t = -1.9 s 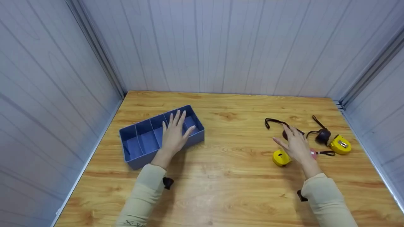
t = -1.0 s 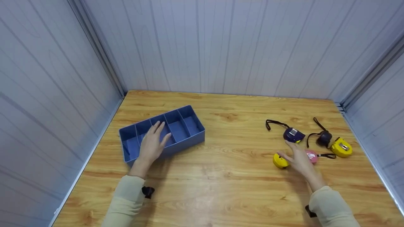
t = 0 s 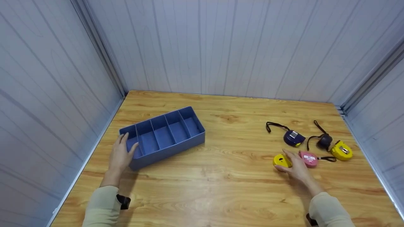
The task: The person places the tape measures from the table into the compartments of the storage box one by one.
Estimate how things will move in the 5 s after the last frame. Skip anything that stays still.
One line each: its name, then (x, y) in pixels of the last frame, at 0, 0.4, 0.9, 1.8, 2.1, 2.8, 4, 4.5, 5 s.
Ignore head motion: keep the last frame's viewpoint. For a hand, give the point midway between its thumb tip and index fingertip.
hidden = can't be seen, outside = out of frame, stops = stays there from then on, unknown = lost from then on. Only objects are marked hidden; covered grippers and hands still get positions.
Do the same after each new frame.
blue compartment storage box: (163, 137) (163, 137) (163, 137) (163, 137) (163, 137) (165, 136) (181, 134) (187, 133) (193, 132)
left hand: (130, 137) (121, 141) (118, 144) (121, 147) (122, 148) (124, 147) (140, 142) (146, 139) (153, 137)

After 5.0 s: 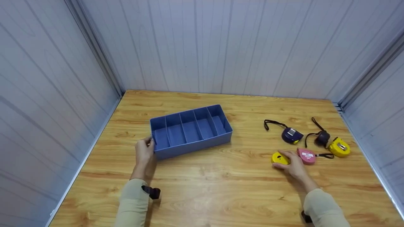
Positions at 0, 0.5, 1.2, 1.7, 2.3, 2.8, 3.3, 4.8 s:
blue compartment storage box: (191, 131) (196, 131) (203, 131) (210, 131) (217, 131) (222, 132) (227, 133) (231, 135)
left hand: (151, 137) (155, 136) (163, 134) (169, 132) (176, 129) (181, 128) (186, 128) (190, 129)

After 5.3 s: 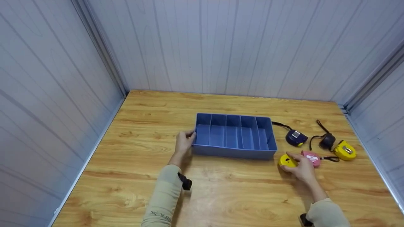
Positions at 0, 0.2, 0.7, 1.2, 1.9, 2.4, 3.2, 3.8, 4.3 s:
small yellow tape measure: (288, 162) (289, 161) (282, 159) (269, 155) (254, 151) (240, 146) (222, 139) (211, 134) (206, 130)
right hand: (282, 158) (283, 158) (277, 155) (263, 153) (247, 148) (233, 144) (215, 137) (204, 132) (201, 129)

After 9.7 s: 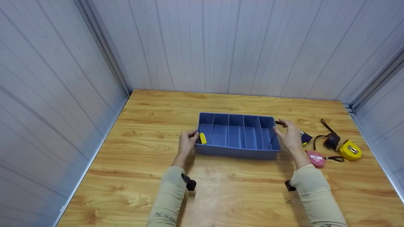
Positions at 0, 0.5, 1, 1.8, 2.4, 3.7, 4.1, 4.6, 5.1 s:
right hand: (274, 123) (284, 120) (290, 123) (297, 131) (298, 133) stops

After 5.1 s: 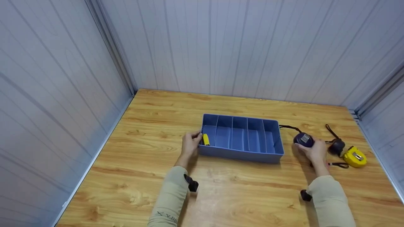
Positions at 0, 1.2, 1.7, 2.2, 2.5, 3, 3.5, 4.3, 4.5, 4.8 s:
navy tape measure with strap: (304, 141) (301, 141) (292, 142) (281, 144) (274, 144) (262, 145) (253, 143) (239, 139) (236, 138) (233, 137)
right hand: (302, 139) (298, 140) (290, 140) (279, 142) (271, 143) (259, 144) (249, 142) (235, 137) (232, 137) (229, 136)

